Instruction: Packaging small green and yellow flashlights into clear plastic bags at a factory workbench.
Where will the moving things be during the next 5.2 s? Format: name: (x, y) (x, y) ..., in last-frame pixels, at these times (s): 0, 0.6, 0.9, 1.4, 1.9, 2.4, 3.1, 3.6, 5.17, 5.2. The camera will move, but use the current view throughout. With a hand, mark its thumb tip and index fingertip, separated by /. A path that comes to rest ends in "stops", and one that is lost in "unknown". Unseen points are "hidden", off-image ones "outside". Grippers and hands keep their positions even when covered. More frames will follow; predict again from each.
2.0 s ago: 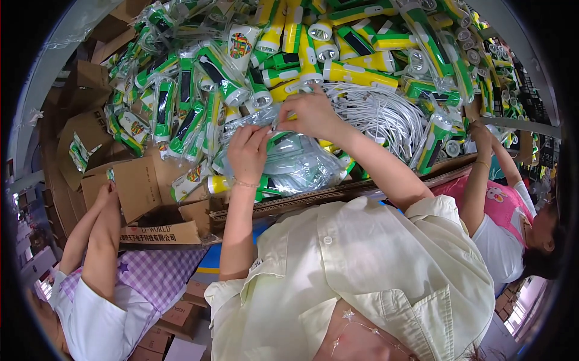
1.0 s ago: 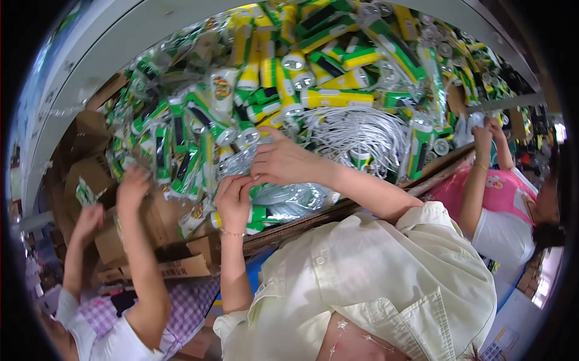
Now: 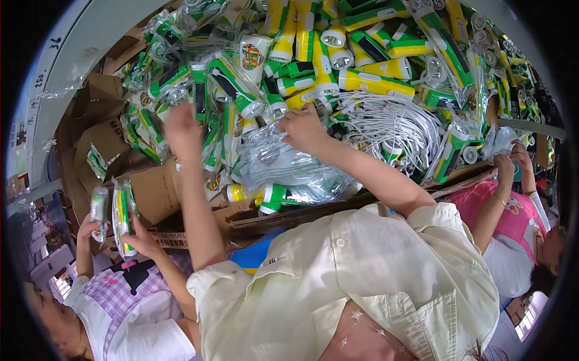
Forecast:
clear plastic bag: (271, 144) (298, 160) (319, 185) (317, 191) (311, 178) (294, 167) (290, 145) (301, 147) stops
green and yellow flashlight: hidden hidden hidden hidden hidden hidden (275, 49) (304, 172) (308, 151) (308, 151)
white USB cable: hidden hidden hidden hidden hidden hidden hidden hidden (313, 111) (293, 123)
left hand: (186, 119)/(186, 107) (285, 180)/(277, 144) (317, 169)/(315, 162) (314, 181)/(311, 178) (298, 183)/(292, 174) (254, 184)/(252, 183) (259, 165)/(256, 166) (275, 171)/(271, 164) (267, 161)/(263, 160) (268, 161)/(263, 160)
right hand: (284, 138)/(285, 132) (325, 149)/(327, 147) (330, 166)/(330, 164) (328, 178)/(326, 177) (351, 173)/(341, 172) (351, 158)/(346, 152) (304, 68)/(292, 48) (316, 163)/(291, 155) (377, 109)/(368, 104) (364, 122)/(354, 116)

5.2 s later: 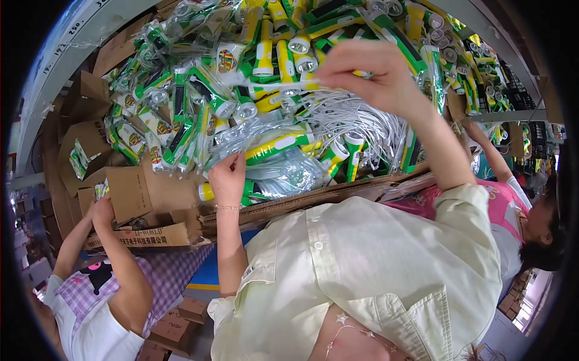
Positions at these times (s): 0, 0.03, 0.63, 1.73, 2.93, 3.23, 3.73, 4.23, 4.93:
clear plastic bag: (271, 144) (271, 144) (265, 140) (266, 142) (229, 142) (138, 107) hidden hidden hidden
green and yellow flashlight: (279, 146) (279, 146) (273, 143) (273, 144) (230, 142) (140, 107) hidden hidden hidden
white USB cable: (276, 85) (258, 90) (274, 128) (272, 133) hidden hidden hidden hidden hidden
clear plastic bag: hidden hidden hidden hidden hidden hidden (252, 148) (256, 152) (288, 163)
left hand: (240, 153)/(236, 154) (241, 154)/(237, 154) (246, 152)/(242, 150) (247, 153)/(243, 152) (180, 153)/(181, 156) (95, 130)/(96, 131) (239, 147)/(237, 137) (251, 153)/(246, 147) (269, 153)/(262, 135)
right hand: (330, 83)/(321, 78) (317, 91)/(308, 84) (296, 129)/(292, 125) (299, 139)/(291, 133) (274, 118)/(274, 111) (259, 130)/(261, 123) (255, 139)/(254, 135) (261, 145)/(257, 143) (303, 150)/(304, 147)

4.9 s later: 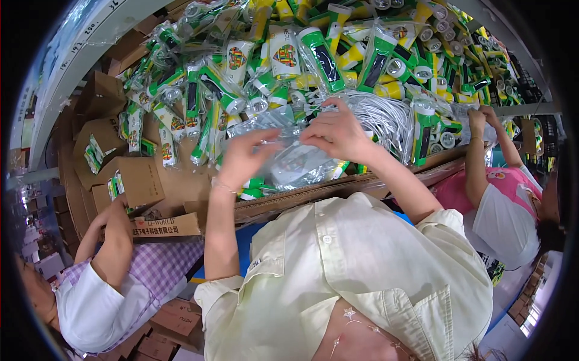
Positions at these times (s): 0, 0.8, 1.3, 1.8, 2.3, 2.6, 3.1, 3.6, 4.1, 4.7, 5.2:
clear plastic bag: (294, 155) (289, 156) (284, 144) (278, 140) (276, 141) (273, 154) (277, 133) (277, 127) (270, 134) (282, 124) (283, 128)
green and yellow flashlight: hidden hidden hidden (329, 31) (297, 63) (261, 142) (277, 135) (279, 128) (275, 135) (284, 126) (284, 130)
left hand: (275, 146)/(268, 129) (266, 165)/(262, 160) (245, 159)/(237, 164) (246, 155)/(242, 164) (248, 154)/(246, 163) (248, 152)/(246, 149) (247, 156)/(248, 146) (249, 154)/(250, 151) (254, 157)/(252, 149) (271, 129)/(268, 125) (274, 134)/(271, 128)
right hand: (308, 142)/(308, 139) (326, 154)/(313, 152) (334, 124)/(333, 122) (350, 24)/(341, 15) (296, 94)/(297, 59) (274, 159)/(258, 128) (281, 145)/(263, 135) (302, 125)/(293, 114) (302, 128)/(296, 114) (311, 133)/(295, 123) (306, 131)/(294, 117)

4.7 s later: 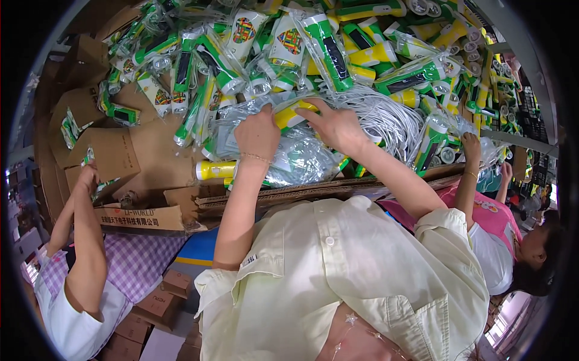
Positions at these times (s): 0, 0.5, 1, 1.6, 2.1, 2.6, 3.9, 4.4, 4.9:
clear plastic bag: (289, 113) (289, 117) (287, 119) (280, 114) (278, 111) (266, 115) (152, 127) (134, 117) (134, 117)
green and yellow flashlight: (291, 115) (290, 119) (290, 121) (282, 117) (280, 114) (270, 118) (156, 127) (134, 117) (134, 117)
white USB cable: hidden hidden (353, 120) (343, 113) (295, 65) (269, 105) hidden hidden hidden
pair of bagged flashlights with white labels: hidden hidden hidden hidden hidden (319, 38) (319, 38) (320, 35) (260, 35)
left hand: (274, 114)/(270, 110) (276, 121)/(273, 114) (251, 145)/(238, 138) (243, 131)/(240, 136) (242, 127)/(241, 134) (243, 132)/(243, 131) (107, 143)/(108, 142) (330, 55)/(295, 18) (274, 53)/(245, 25)
right hand: (316, 126)/(302, 113) (311, 123)/(300, 105) (375, 120)/(371, 110) (363, 124)/(359, 117) (346, 63)/(333, 50) (290, 102)/(289, 102) (314, 93)/(320, 63) (421, 88)/(399, 51) (419, 86)/(400, 67)

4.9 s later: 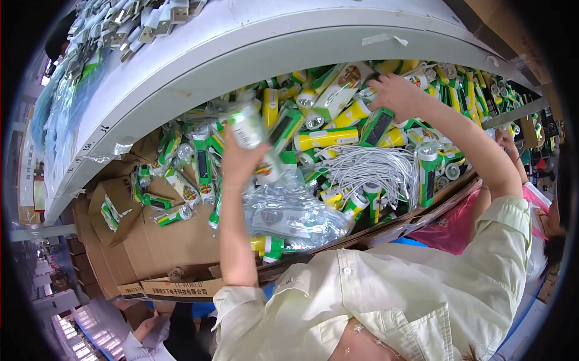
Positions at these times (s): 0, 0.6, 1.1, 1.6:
pair of bagged flashlights with white labels: (251, 135) (160, 206) hidden hidden
bagged green solar flashlight: (377, 126) (366, 96) (168, 186) hidden
bagged green solar flashlight: (284, 130) (284, 131) (178, 214) hidden
left hand: (268, 144)/(239, 122) (270, 151)/(251, 132) (178, 200)/(172, 200) (224, 141)/(210, 127)
right hand: (401, 121)/(379, 111) (392, 98)/(371, 75) (189, 179)/(175, 166) (396, 141)/(405, 120)

